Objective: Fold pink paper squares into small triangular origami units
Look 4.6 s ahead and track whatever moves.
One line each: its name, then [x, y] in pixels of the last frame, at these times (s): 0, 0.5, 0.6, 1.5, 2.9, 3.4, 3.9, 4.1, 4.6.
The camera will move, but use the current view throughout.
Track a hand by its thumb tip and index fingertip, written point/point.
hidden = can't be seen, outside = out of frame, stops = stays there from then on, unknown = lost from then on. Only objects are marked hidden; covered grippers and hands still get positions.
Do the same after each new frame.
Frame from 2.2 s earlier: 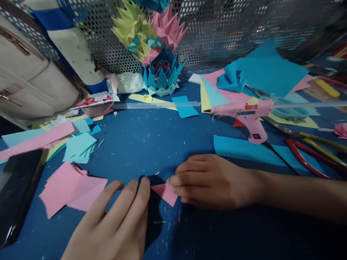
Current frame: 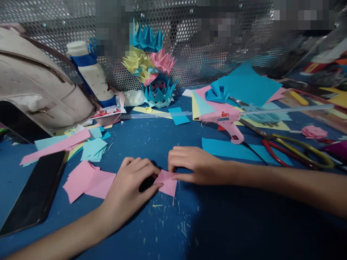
left hand: [161, 178]/[160, 179] [159, 188]/[169, 189] [160, 188]/[170, 190] [164, 194]/[172, 192] [161, 205]/[174, 193] [159, 215]/[169, 196] [160, 221]/[169, 198] [159, 222]/[169, 201] [165, 186]/[156, 184]
right hand: [169, 177]/[173, 175] [184, 178]/[171, 182] [184, 178]/[171, 182] [185, 175]/[176, 184] [185, 177]/[176, 186] [183, 185]/[175, 185] [176, 188]/[176, 182] [188, 185]/[191, 182] [174, 191]/[175, 177]

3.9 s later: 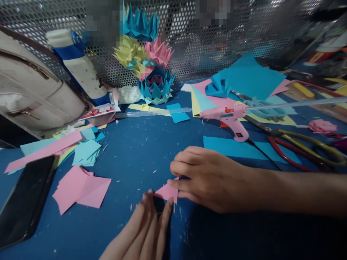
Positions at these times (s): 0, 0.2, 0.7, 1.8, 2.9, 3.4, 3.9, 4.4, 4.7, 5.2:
small pink paper square: [168, 192] [170, 191] [171, 191] [162, 192] [167, 208] [169, 209] [170, 207] [169, 207] [167, 207] [170, 204]
left hand: [161, 232]/[169, 205] [159, 233]/[169, 208] [164, 192]/[154, 190] [157, 185]/[154, 178] [161, 198]/[162, 195] [150, 235]/[168, 219] [145, 245]/[168, 221] [151, 236]/[169, 218] [149, 242]/[166, 219] [154, 232]/[167, 215]
right hand: [177, 195]/[177, 187] [190, 190]/[193, 186] [175, 198]/[175, 180] [165, 194]/[182, 196] [170, 195]/[173, 195] [187, 212]/[172, 209] [184, 214]/[171, 206] [187, 216]/[169, 207] [179, 218]/[164, 203] [183, 199]/[182, 195]

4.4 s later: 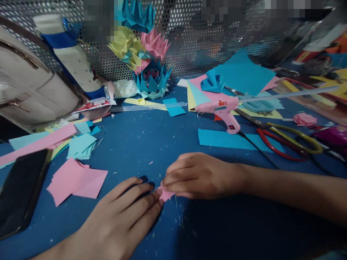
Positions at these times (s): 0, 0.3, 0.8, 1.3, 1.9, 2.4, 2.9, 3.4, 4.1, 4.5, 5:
left hand: [149, 219]/[165, 204] [146, 224]/[162, 204] [151, 215]/[163, 200] [161, 192]/[157, 187] [156, 184]/[157, 185] [153, 205]/[164, 200] [154, 203]/[165, 198] [159, 201]/[163, 200] [156, 200]/[161, 203] [155, 220]/[166, 202] [156, 240]/[166, 211]
right hand: [182, 199]/[165, 193] [175, 203]/[161, 191] [178, 185]/[178, 183] [167, 184]/[172, 185] [168, 188]/[169, 183] [178, 206]/[167, 195] [179, 203]/[169, 195] [178, 205]/[169, 197] [179, 204]/[169, 198] [179, 206]/[167, 199] [168, 218]/[156, 193]

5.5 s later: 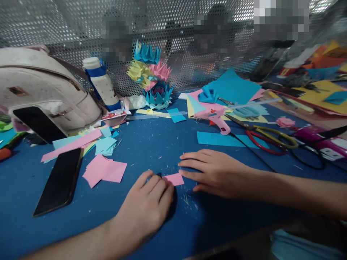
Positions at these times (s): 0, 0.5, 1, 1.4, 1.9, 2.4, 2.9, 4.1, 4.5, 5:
small pink paper square: [174, 180] [174, 181] [175, 181] [175, 179] [174, 178] [174, 178] [174, 178] [174, 180] [176, 177] [177, 170]
left hand: [171, 191]/[176, 186] [171, 182]/[168, 177] [171, 175]/[169, 176] [169, 178]/[173, 181] [168, 176]/[171, 178] [162, 203]/[173, 183] [167, 206]/[174, 185] [175, 183]/[167, 180] [175, 178]/[169, 175] [174, 174]/[168, 172]
right hand: [192, 188]/[183, 174] [175, 177]/[177, 175] [177, 173]/[176, 176] [183, 177]/[179, 179] [186, 178]/[179, 180] [185, 179]/[179, 183] [188, 179]/[179, 182] [176, 199]/[177, 174] [177, 185]/[177, 173] [176, 162]/[174, 162]

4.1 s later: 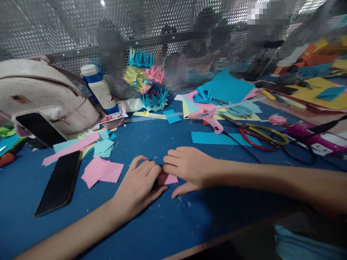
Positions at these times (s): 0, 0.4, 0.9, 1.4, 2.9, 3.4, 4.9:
small pink paper square: [168, 178] [170, 175] [171, 168] [169, 173] [169, 172] [169, 172] [172, 174]
left hand: [168, 181]/[160, 179] [169, 176]/[163, 174] [168, 172]/[162, 171] [163, 162]/[162, 164] [158, 183]/[168, 174] [160, 185]/[169, 174] [159, 184]/[171, 175]
right hand: [169, 195]/[171, 172] [170, 182]/[171, 171] [169, 161]/[168, 161] [171, 164]/[179, 167] [173, 166]/[170, 168] [173, 166]/[171, 167] [171, 169]/[174, 164]

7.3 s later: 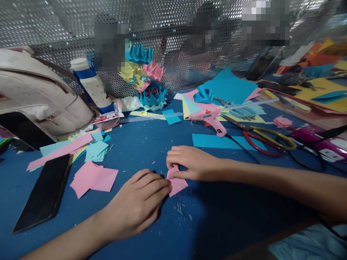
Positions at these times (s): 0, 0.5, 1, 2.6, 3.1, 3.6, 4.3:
left hand: [161, 200]/[177, 189] [161, 198]/[175, 182] [161, 197]/[175, 180] [160, 197]/[176, 180] [158, 197]/[176, 182] [156, 195]/[176, 185] [162, 203]/[177, 191]
right hand: [169, 176]/[175, 172] [175, 169]/[179, 169] [175, 175]/[179, 176] unknown

